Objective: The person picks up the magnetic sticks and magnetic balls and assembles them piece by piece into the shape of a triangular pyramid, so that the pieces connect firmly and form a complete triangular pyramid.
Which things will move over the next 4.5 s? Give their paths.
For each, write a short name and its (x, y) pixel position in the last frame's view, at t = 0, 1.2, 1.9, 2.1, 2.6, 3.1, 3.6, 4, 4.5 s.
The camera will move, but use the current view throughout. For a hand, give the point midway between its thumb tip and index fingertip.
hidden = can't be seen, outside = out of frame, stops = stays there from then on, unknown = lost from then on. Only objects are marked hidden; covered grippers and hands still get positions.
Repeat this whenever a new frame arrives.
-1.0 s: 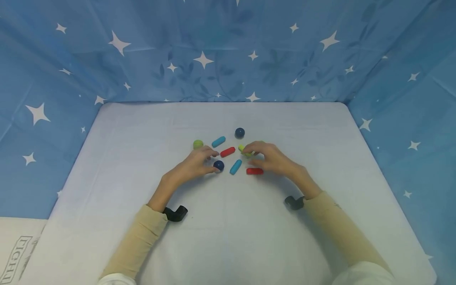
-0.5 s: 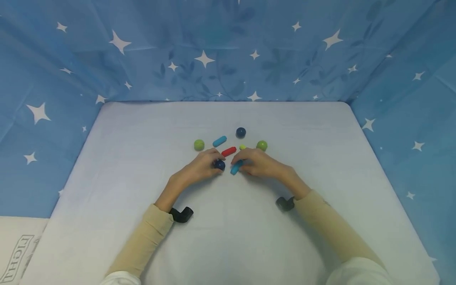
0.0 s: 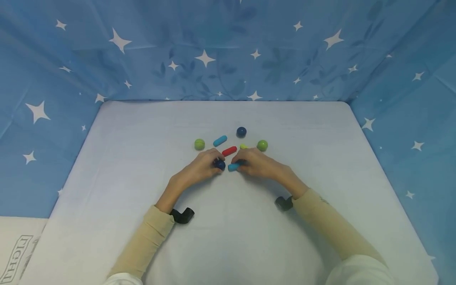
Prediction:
green magnetic ball: (262, 146) hidden (262, 146) (262, 147) (259, 151) (252, 157) (245, 162) (244, 166) (240, 177)
right hand: (237, 167) (255, 153) (264, 147) (265, 148) (261, 153) (255, 158) (247, 164) (247, 167) (242, 179)

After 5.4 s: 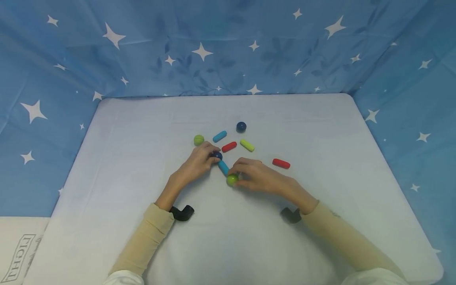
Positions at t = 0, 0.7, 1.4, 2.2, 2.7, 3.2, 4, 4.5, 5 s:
red magnetic stick: hidden (255, 169) (242, 162) (230, 156) stops
dark blue magnetic ball: (241, 127) (241, 127) (241, 127) (241, 127) (241, 127) (241, 127) (242, 128) (242, 130) (246, 136)
right hand: (236, 181) (256, 173) (244, 164) (232, 157) (236, 155) (244, 140) (243, 129) (244, 130) (249, 138)

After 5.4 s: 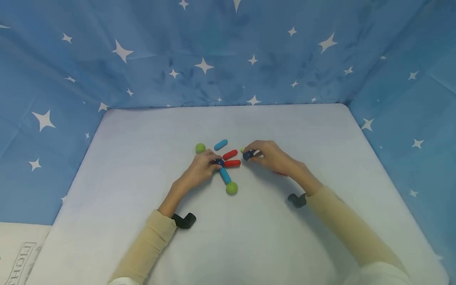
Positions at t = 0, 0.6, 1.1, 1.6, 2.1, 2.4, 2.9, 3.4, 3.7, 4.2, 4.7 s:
dark blue magnetic ball: (219, 163) (219, 163) (219, 164) (219, 168) (222, 171) stops
light blue magnetic stick: (225, 176) (225, 176) (225, 176) (228, 178) (233, 179) (237, 181) (237, 180) (235, 178) stops
green magnetic ball: (232, 188) (232, 188) (232, 188) (237, 189) (246, 185) (250, 185) (250, 184) (249, 180) (249, 178) stops
dark blue magnetic ball: (247, 155) (245, 161) (244, 161) (244, 161) (241, 156) (240, 158) (238, 157) (234, 155) stops
lime green magnetic stick: (243, 150) (243, 150) (243, 150) (250, 153) (254, 159) (255, 162) (251, 162) (244, 161) (241, 162) stops
left hand: (224, 163) (224, 163) (225, 164) (225, 170) (227, 173) (230, 178) (230, 180) (228, 179) stops

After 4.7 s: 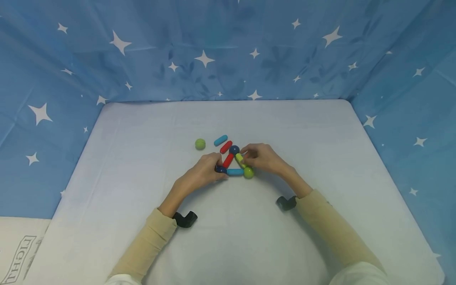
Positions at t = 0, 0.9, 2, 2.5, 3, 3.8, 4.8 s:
red magnetic stick: (226, 146) (226, 146) (229, 145) (229, 143) (235, 141) (236, 144) (236, 146)
left hand: (228, 174) (228, 172) (232, 147) (232, 147) (240, 143) (241, 148) (226, 135)
right hand: (245, 158) (251, 165) stops

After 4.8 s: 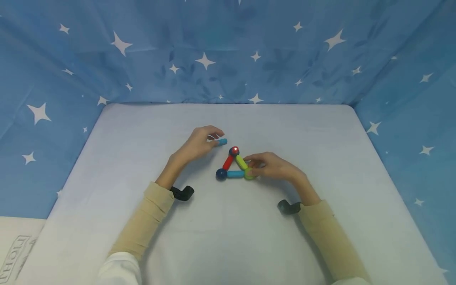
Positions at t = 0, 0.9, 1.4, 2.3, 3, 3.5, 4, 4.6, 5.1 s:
light blue magnetic stick: (221, 142) (223, 143) (223, 150) (228, 163) stops
red magnetic stick: hidden hidden hidden hidden (281, 172) (281, 171) (275, 167) (251, 160) (245, 164)
left hand: (225, 138) (226, 145) (227, 148) (233, 163) (230, 169) (227, 173) stops
right hand: (250, 167) (252, 169) (251, 169) (252, 167) (275, 160) (278, 171) (274, 165) (253, 157) (248, 160)

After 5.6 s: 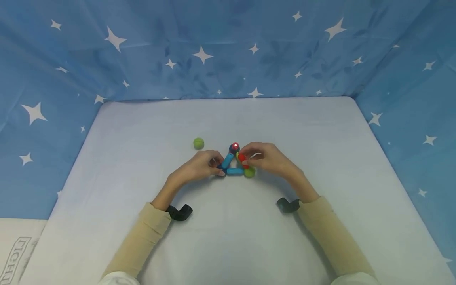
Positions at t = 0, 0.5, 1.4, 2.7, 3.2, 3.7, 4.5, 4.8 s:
green magnetic ball: (199, 143) (199, 143) (199, 143) (199, 143) (199, 143) (204, 142) (228, 138) (232, 141)
left hand: (227, 170) (228, 170) (228, 170) (226, 165) (205, 139) (210, 142) (233, 138) (237, 142)
right hand: (247, 159) (246, 159) (247, 160) (252, 168) (252, 170) (250, 167) stops

